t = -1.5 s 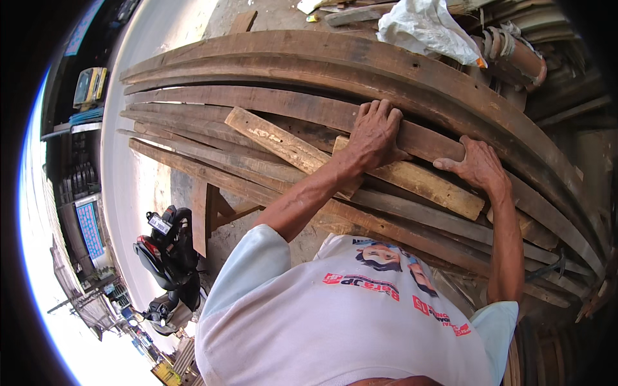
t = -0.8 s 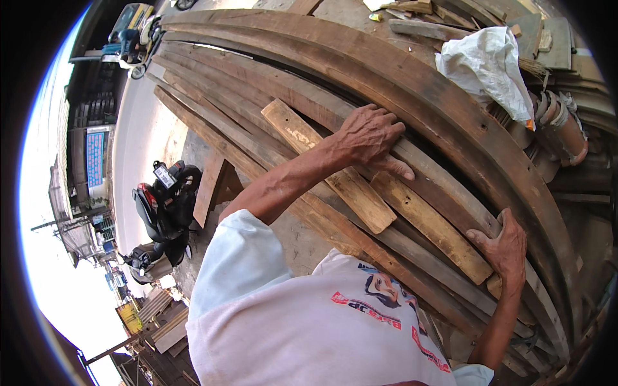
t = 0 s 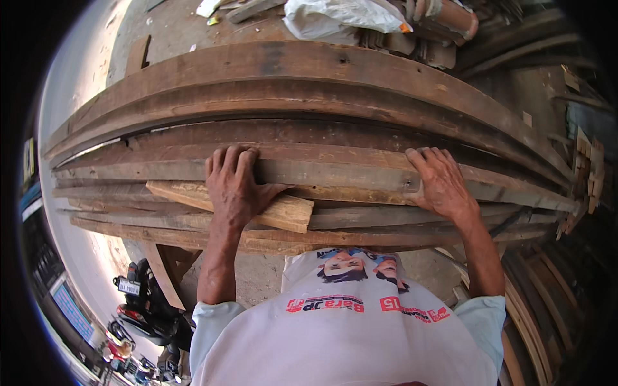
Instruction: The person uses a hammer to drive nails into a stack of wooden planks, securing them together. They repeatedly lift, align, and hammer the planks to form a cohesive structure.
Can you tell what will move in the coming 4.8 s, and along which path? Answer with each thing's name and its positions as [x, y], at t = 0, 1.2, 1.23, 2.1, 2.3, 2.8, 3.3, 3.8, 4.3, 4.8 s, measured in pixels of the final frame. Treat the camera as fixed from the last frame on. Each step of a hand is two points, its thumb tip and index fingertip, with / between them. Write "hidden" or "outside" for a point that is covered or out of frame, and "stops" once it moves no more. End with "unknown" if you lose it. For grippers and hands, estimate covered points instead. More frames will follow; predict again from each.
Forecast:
long grey-brown plank: [328, 168] [309, 197] [304, 193] [320, 176] [326, 201] [310, 260] [330, 255] [355, 259] stops
short yellowish wood board: [352, 195] [352, 195] [352, 195] [352, 195] [352, 195] [352, 195] [352, 195] [352, 195] [352, 195] [374, 179]
left hand: [279, 184]/[257, 150] [142, 216]/[149, 195] [140, 212]/[150, 191] [212, 251]/[218, 238] [229, 271]/[235, 261] [242, 292]/[241, 282] [267, 283]/[268, 272] [385, 214]/[358, 171] [376, 171]/[339, 144] [367, 166]/[334, 149]
right hand: [410, 193]/[411, 154] [416, 247]/[420, 218] [416, 250]/[420, 219] [426, 283]/[430, 263] [419, 289]/[419, 270] [398, 296]/[399, 279] [423, 260]/[433, 243] [446, 179]/[467, 155] [439, 188]/[460, 158] [464, 175]/[466, 167]

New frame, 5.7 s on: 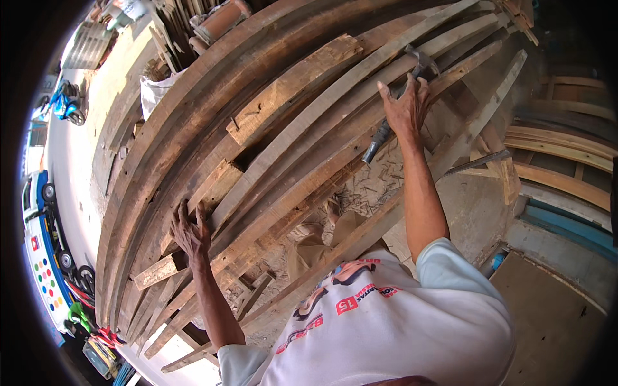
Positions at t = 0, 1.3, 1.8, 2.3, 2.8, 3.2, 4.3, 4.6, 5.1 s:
claw hammer: [406, 89] [404, 154] [295, 123] [316, 154] [354, 182] [363, 179] [366, 176] [366, 175] [365, 180]
short pale wood block: [159, 271] [159, 271] [159, 271] [159, 271] [159, 271] [175, 291] [164, 316] stops
short yellowish wood board: [208, 196] [194, 219] [198, 205] [198, 205] [198, 205] [198, 205] [198, 205] [198, 204] [214, 232]
long splintered plank: [275, 232] [275, 232] [275, 232] [274, 244] [263, 298] stops
long reddish plank: [275, 212] [275, 212] [275, 212] [283, 211] [254, 270] stops
left hand: [200, 207]/[183, 202] [218, 161]/[212, 167] [266, 206]/[219, 186] [285, 236]/[253, 222] [216, 276]/[192, 295] [200, 290]/[190, 296] [178, 267]/[158, 275] [208, 215]/[182, 205] [218, 244]/[198, 233]
right hand: [389, 83]/[419, 71] [399, 166]/[406, 166] [306, 128]/[299, 117] [328, 160]/[332, 150] [357, 189]/[362, 180] [365, 187]/[369, 178] [367, 181]/[370, 169] [367, 182]/[370, 170] [365, 185]/[370, 175]

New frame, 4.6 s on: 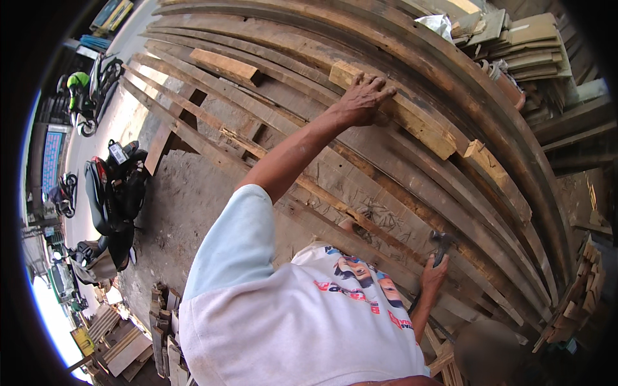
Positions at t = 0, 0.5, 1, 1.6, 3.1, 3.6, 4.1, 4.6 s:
short pale wood block: [226, 67] [226, 67] [226, 67] [226, 67] [218, 73] [158, 131] [221, 35] hidden
short yellowish wood board: [398, 106] [385, 130] [379, 108] [394, 132] hidden hidden hidden hidden
left hand: [386, 117]/[395, 88] [369, 133]/[381, 111] [361, 134]/[345, 116] [382, 146]/[382, 143] [234, 95]/[227, 88] [182, 147]/[175, 144] [251, 62]/[241, 51] [386, 144]/[398, 119]
right hand: [433, 256]/[440, 254] [432, 255]/[438, 256] [432, 255]/[438, 256] [428, 258]/[435, 259] [439, 256]/[452, 258] [443, 255]/[455, 257] [438, 256]/[446, 258] [429, 255]/[437, 257]

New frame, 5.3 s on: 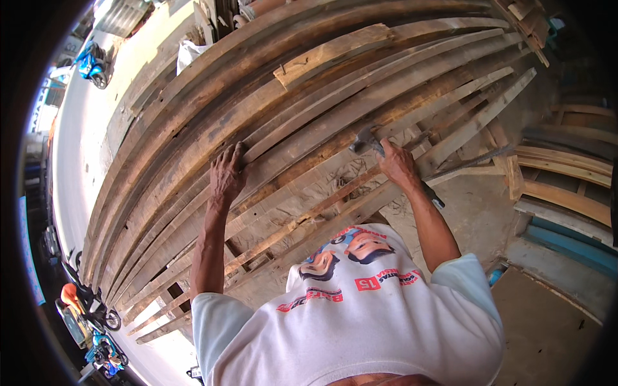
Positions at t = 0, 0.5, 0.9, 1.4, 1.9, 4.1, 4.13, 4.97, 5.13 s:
claw hammer: [378, 147] [401, 166] [396, 151] [419, 145] [412, 148] [399, 162] [400, 162] [400, 168] [399, 171]
long beam with nailed block: [253, 106] [253, 106] [253, 106] [253, 106] [253, 106] [253, 106] [260, 105] [281, 112] [280, 113]
long reddish plank: [295, 189] [310, 172] [302, 187] [328, 198] stops
left hand: [251, 163]/[238, 144] [267, 202]/[254, 183] [254, 224]/[234, 207] [274, 224]/[253, 211] [261, 225]/[244, 224] [229, 137]/[207, 126] [228, 133]/[210, 127] [238, 150]/[217, 146] [237, 153]/[214, 149]
right hand: [379, 154]/[385, 146] [393, 168]/[398, 158] [385, 155]/[394, 143] [409, 149]/[417, 138] [398, 151]/[407, 140] [391, 164]/[402, 149] [390, 165]/[400, 149] [390, 167]/[395, 159] [390, 174]/[396, 162]

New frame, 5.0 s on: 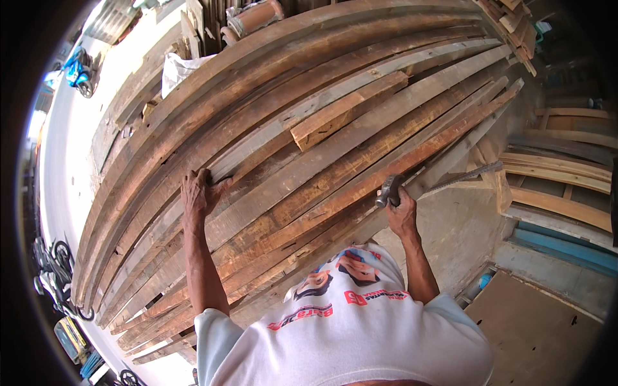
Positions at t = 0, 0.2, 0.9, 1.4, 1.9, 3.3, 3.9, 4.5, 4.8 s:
claw hammer: [393, 195] [393, 197] [382, 189] [359, 200] [352, 191] [342, 227] [319, 235] [320, 224] [322, 223]
long beam with nailed block: [270, 135] [271, 136] [292, 171] [246, 180] [266, 172] stops
long reddish plank: [323, 210] [323, 210] [323, 210] [323, 210] [323, 210] [317, 264] [309, 259] [306, 266] [299, 268]
left hand: [231, 180]/[207, 175] [229, 183]/[205, 178] [254, 235]/[224, 221] [260, 225]/[227, 218] [263, 240]/[228, 235] [264, 304]/[242, 298] [277, 300]/[258, 293] [272, 299]/[255, 286] [258, 303]/[242, 291]
right hand: [384, 195]/[388, 186] [383, 201]/[389, 188] [374, 191]/[382, 182] [353, 197]/[360, 181] [348, 192]/[354, 175] [342, 231]/[344, 219] [327, 232]/[318, 220] [339, 232]/[335, 212] [352, 252]/[351, 227]

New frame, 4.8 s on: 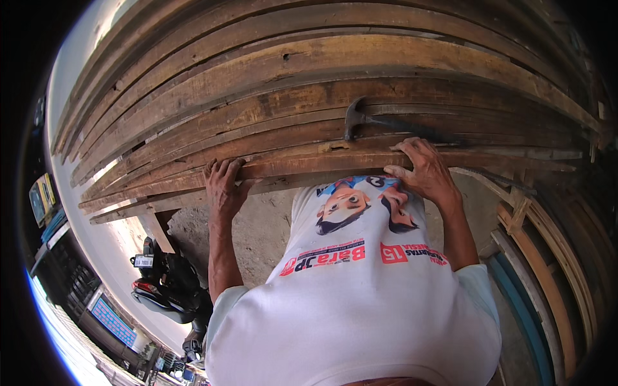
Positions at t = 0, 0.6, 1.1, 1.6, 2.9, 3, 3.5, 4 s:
claw hammer: [381, 123] [381, 123] [381, 123] [381, 123] [381, 123] [381, 123] [382, 145] [383, 150]
long reddish plank: [319, 161] [343, 158] stops
long dark brown plank: [314, 132] [314, 132] [314, 132] [322, 126] [315, 115] [312, 120] [327, 140] [308, 150]
left hand: [253, 181]/[242, 160] [277, 112]/[266, 93] [290, 130]/[272, 112] [299, 129]/[279, 115] [312, 129]/[287, 118] [312, 128]/[288, 121] [310, 137]/[289, 128] [219, 127]/[231, 127]
right hand: [390, 171]/[401, 146] [402, 100]/[413, 88] [398, 109]/[409, 98] [400, 109]/[409, 98] [384, 111]/[399, 94] [384, 111]/[397, 98] [392, 131]/[405, 121] [460, 95]/[454, 95]

